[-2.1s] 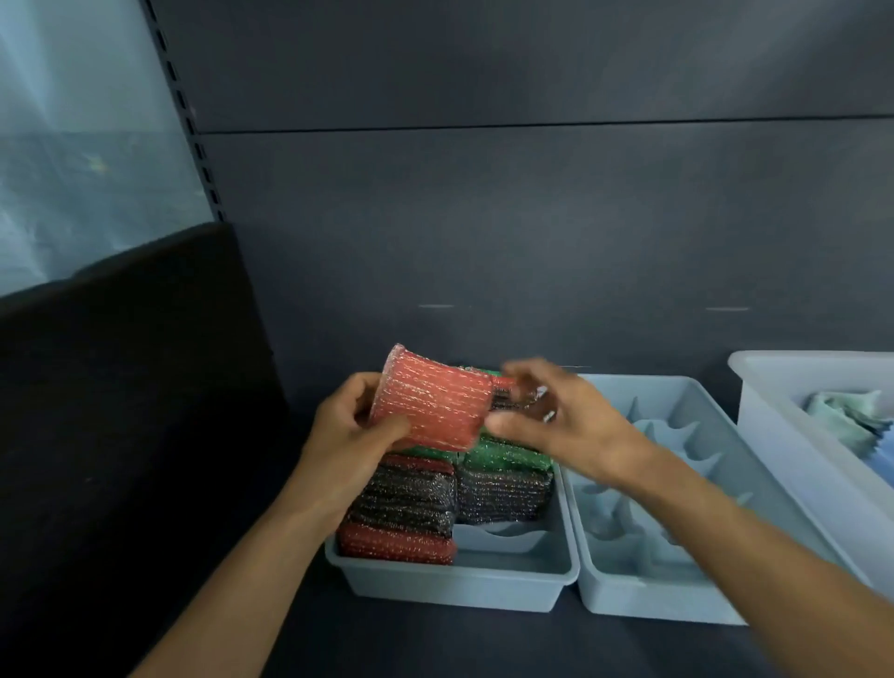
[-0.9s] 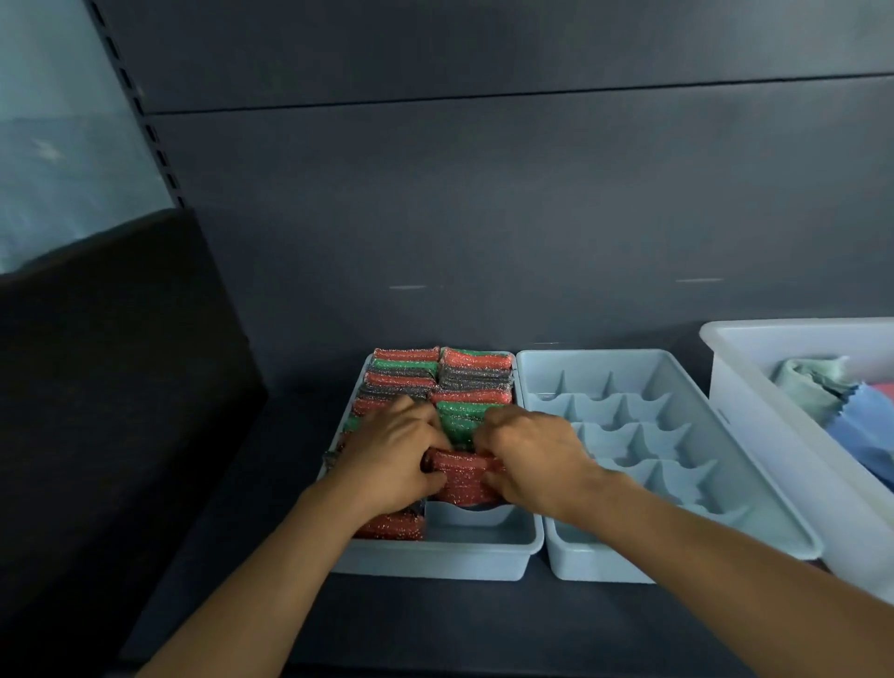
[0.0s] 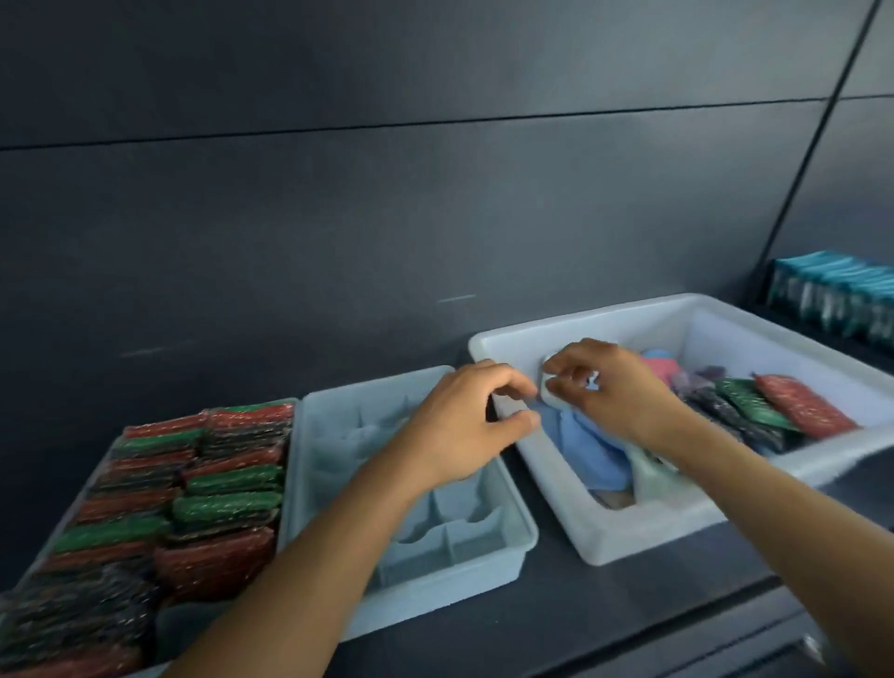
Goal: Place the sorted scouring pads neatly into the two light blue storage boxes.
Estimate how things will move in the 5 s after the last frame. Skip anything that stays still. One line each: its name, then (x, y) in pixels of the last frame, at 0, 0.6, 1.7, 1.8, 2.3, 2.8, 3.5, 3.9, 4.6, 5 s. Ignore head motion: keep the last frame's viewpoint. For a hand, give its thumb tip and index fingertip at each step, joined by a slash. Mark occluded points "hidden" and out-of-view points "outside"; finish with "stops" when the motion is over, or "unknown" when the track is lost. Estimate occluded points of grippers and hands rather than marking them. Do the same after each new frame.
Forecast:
silver-gray scouring pad: (747, 422) (759, 436) (324, 359) (235, 424) (137, 593) hidden hidden (207, 560) stops
silver-gray scouring pad: (715, 410) (714, 439) (233, 413) (134, 436) outside (45, 636) (175, 619) (197, 593) stops
green scouring pad: (756, 403) (756, 403) (756, 403) (756, 403) (756, 403) (756, 403) (756, 403) (756, 403) (727, 410) (544, 350)
red scouring pad: (805, 405) (805, 405) (805, 405) (805, 405) (805, 405) (805, 405) (805, 405) (805, 405) (764, 421) (584, 387)
left hand: (534, 416)/(535, 394) (709, 429)/(676, 410) (256, 414)/(255, 392) (168, 433)/(162, 413) outside (96, 585)/(117, 544) (205, 582)/(219, 552) (497, 442)/(489, 420) (553, 412)/(554, 410) (529, 367)/(485, 329)
right hand: (552, 385)/(546, 377) (702, 406)/(710, 386) (373, 335)/(372, 336) (308, 373)/(306, 391) (165, 554)/(178, 545) (242, 455)/(224, 476) (266, 493)/(267, 504) (492, 394)/(483, 400) (688, 392)/(691, 393) (557, 330)/(543, 285)

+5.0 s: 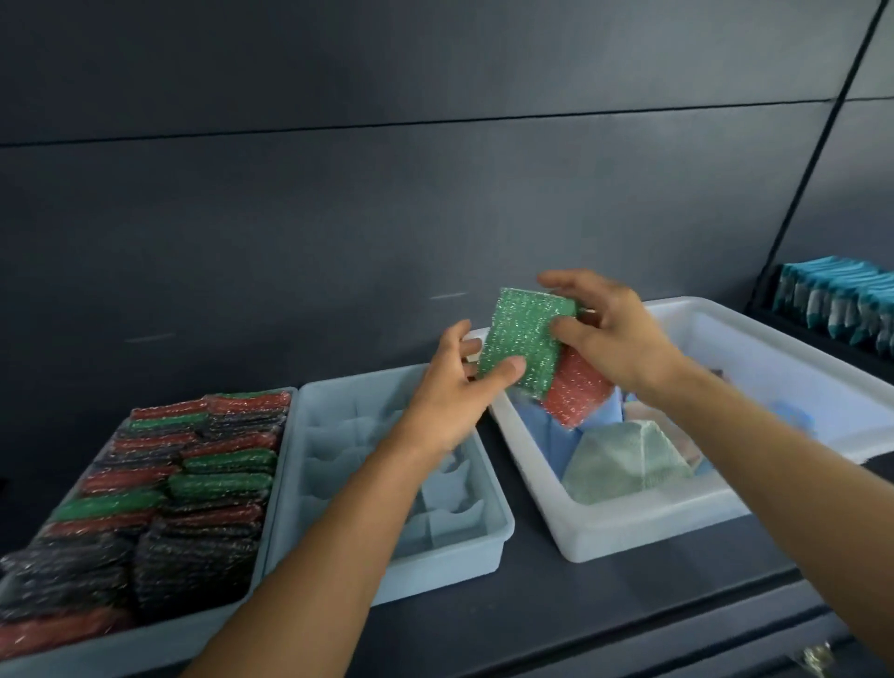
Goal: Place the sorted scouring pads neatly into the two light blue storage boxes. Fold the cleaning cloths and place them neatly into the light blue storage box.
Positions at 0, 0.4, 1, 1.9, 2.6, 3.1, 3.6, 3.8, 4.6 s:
green scouring pad: (525, 340) (241, 376) outside (47, 610) (140, 588) stops
red scouring pad: (577, 383) (293, 398) (1, 635) hidden hidden hidden hidden hidden hidden
blue cleaning cloth: (594, 417) (594, 417) (594, 417) (594, 417) (594, 417) (581, 415) (490, 283) (409, 308) (340, 352)
left hand: (519, 360)/(479, 322) (284, 374)/(268, 358) (13, 458)/(10, 439) (124, 587)/(136, 542) (273, 489)/(285, 458) (470, 400)/(471, 385) (484, 281)/(466, 251) (441, 280)/(439, 275) (364, 322)/(370, 311)
right hand: (550, 325)/(537, 280) (352, 357)/(367, 382) (180, 549)/(189, 533) (123, 568)/(137, 537) (345, 422)/(342, 429) (595, 419)/(570, 409) (510, 272)/(509, 262) (451, 275)/(456, 259) (384, 329)/(406, 313)

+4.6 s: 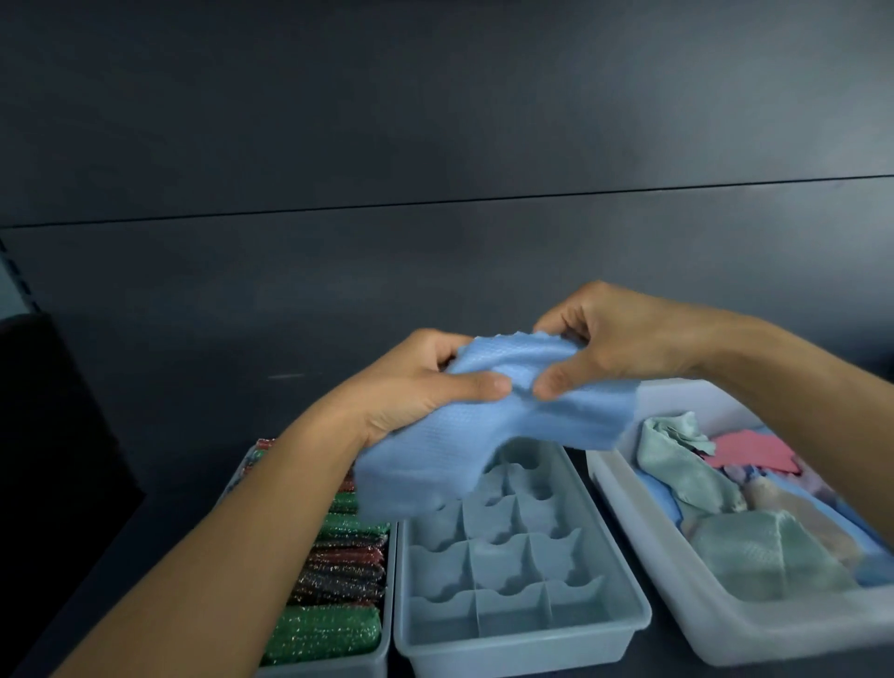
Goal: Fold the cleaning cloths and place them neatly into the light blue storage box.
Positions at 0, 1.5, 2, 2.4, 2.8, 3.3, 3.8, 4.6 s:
blue cleaning cloth: (489, 417) (510, 414) (477, 385) (504, 399) (503, 367) (481, 441) (476, 430) (471, 452)
left hand: (511, 389)/(511, 377) (472, 318)/(462, 325) (499, 318)/(490, 303) (457, 276)/(496, 294) (511, 386)/(514, 407) (452, 387)/(487, 402) (427, 376)/(483, 405) (467, 427)/(489, 442)
right hand: (530, 397)/(549, 382) (515, 325)/(547, 319) (511, 275)/(481, 307) (480, 313)/(476, 294) (493, 277)/(499, 265) (504, 468)/(490, 453) (492, 408)/(488, 408) (509, 429)/(488, 446)

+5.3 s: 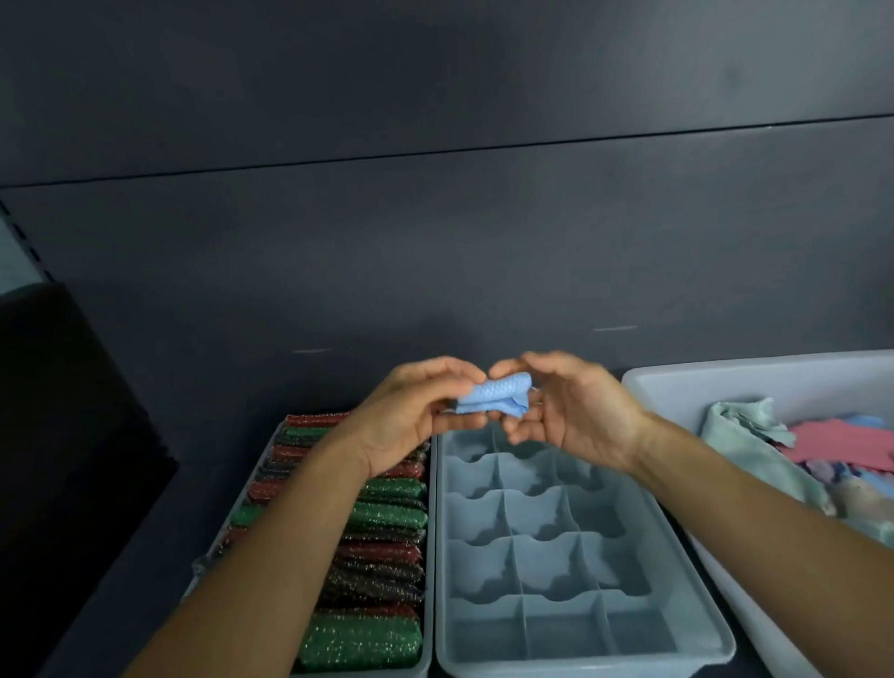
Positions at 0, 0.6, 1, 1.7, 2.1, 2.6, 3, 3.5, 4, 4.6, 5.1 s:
blue cleaning cloth: (494, 396) (466, 433) (456, 444) (473, 447) stops
pale green cleaning cloth: (758, 450) (758, 450) (758, 450) (762, 463) (748, 419) (614, 398) (563, 457) (584, 426) (594, 395) (534, 461) (568, 421)
left hand: (474, 386)/(489, 385) (453, 441)/(464, 403) (460, 458)/(466, 396) (631, 457)/(627, 415) (631, 431)/(634, 415) (577, 329)/(602, 332) (523, 354)/(606, 387) (586, 352)/(597, 348) (586, 423)/(605, 444) (498, 392)/(560, 405) (509, 367)/(573, 397)
right hand: (514, 375)/(489, 381) (477, 442)/(470, 430) (453, 443)/(474, 436) (732, 447)/(765, 424) (718, 378)/(765, 396) (668, 361)/(662, 408) (635, 358)/(615, 310) (563, 287)/(571, 308) (586, 241)/(585, 242) (572, 519)/(542, 486) (566, 379)/(553, 383)

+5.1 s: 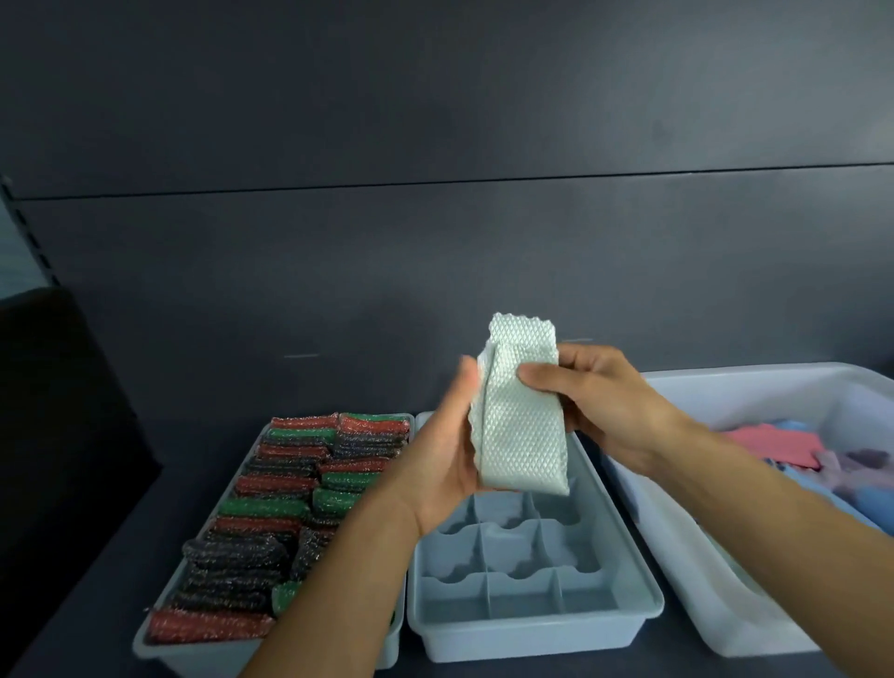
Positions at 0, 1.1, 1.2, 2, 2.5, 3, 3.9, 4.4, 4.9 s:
pale green cleaning cloth: (521, 405) (498, 415) (495, 405) (480, 432) (476, 447) (489, 447) hidden hidden hidden
blue cleaning cloth: (662, 478) (662, 478) (662, 478) (662, 478) (662, 478) (662, 478) (631, 400) (502, 395) (489, 421)
left hand: (473, 361)/(530, 391) (486, 413)/(490, 396) (475, 407)/(491, 392) (460, 429)/(468, 414) (446, 440)/(439, 435) (476, 439)/(478, 406) (617, 366)/(601, 342) (488, 327)/(501, 317) (463, 367)/(481, 370)
right hand: (521, 373)/(512, 378) (507, 413)/(491, 396) (511, 402)/(492, 383) (494, 436)/(487, 424) (484, 447)/(485, 430) (580, 371)/(569, 372) (596, 336)/(593, 334) (555, 291)/(530, 302) (504, 334)/(523, 357)

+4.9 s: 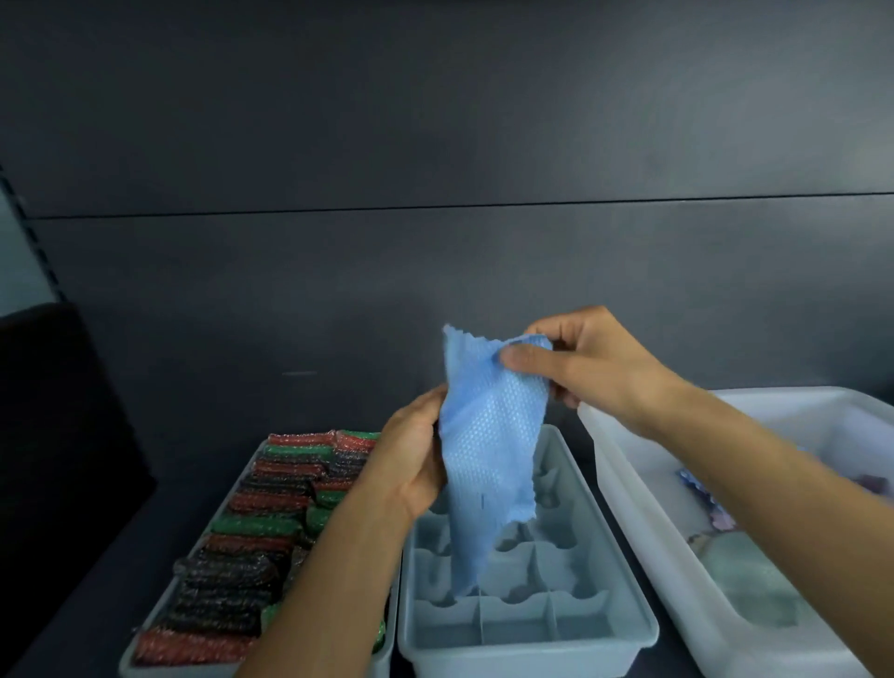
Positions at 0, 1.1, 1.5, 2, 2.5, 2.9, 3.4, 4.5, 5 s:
blue cleaning cloth: (490, 440) (506, 459) (502, 461) (517, 459) (530, 452) (559, 476) (518, 446) (517, 397) (522, 408)
left hand: (465, 385)/(483, 389) (469, 363)/(489, 374) (455, 364)/(481, 372) (473, 380)/(480, 377) (450, 317)/(446, 309) (564, 393)/(542, 343) (486, 344)/(501, 332) (477, 341)/(499, 347) (520, 372)/(530, 380)
right hand: (506, 354)/(524, 377) (550, 424)/(561, 374) (561, 388)/(549, 385) (527, 367)/(554, 374) (566, 353)/(568, 293) (535, 346)/(527, 313) (560, 350)/(538, 341) (499, 303)/(518, 303) (511, 308)/(513, 300)

